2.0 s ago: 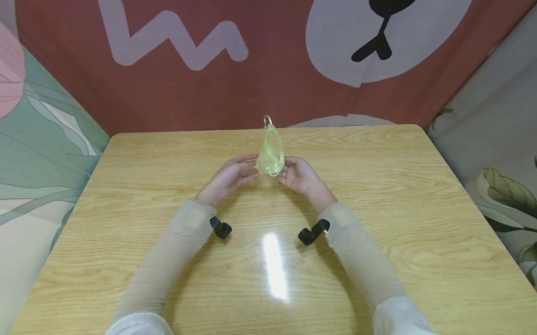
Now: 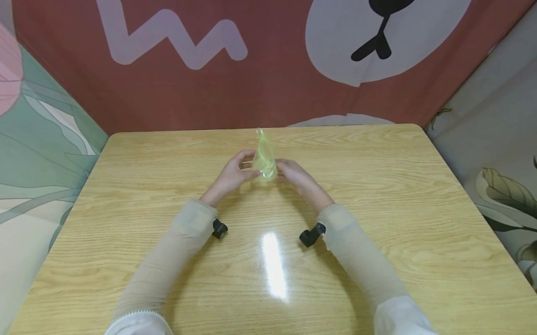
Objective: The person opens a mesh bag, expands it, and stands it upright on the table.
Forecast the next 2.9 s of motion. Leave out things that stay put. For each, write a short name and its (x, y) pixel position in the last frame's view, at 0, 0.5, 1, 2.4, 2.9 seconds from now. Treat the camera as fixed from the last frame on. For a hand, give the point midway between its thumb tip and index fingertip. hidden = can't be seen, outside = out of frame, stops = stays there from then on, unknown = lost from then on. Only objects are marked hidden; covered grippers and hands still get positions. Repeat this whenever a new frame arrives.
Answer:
yellow-green mesh drawstring bag: (264, 160) (265, 168) (264, 169) (268, 176) (270, 175)
left hand: (261, 162) (260, 165) (253, 159) (255, 169) (254, 171)
right hand: (273, 162) (275, 163) (277, 152) (277, 170) (284, 169)

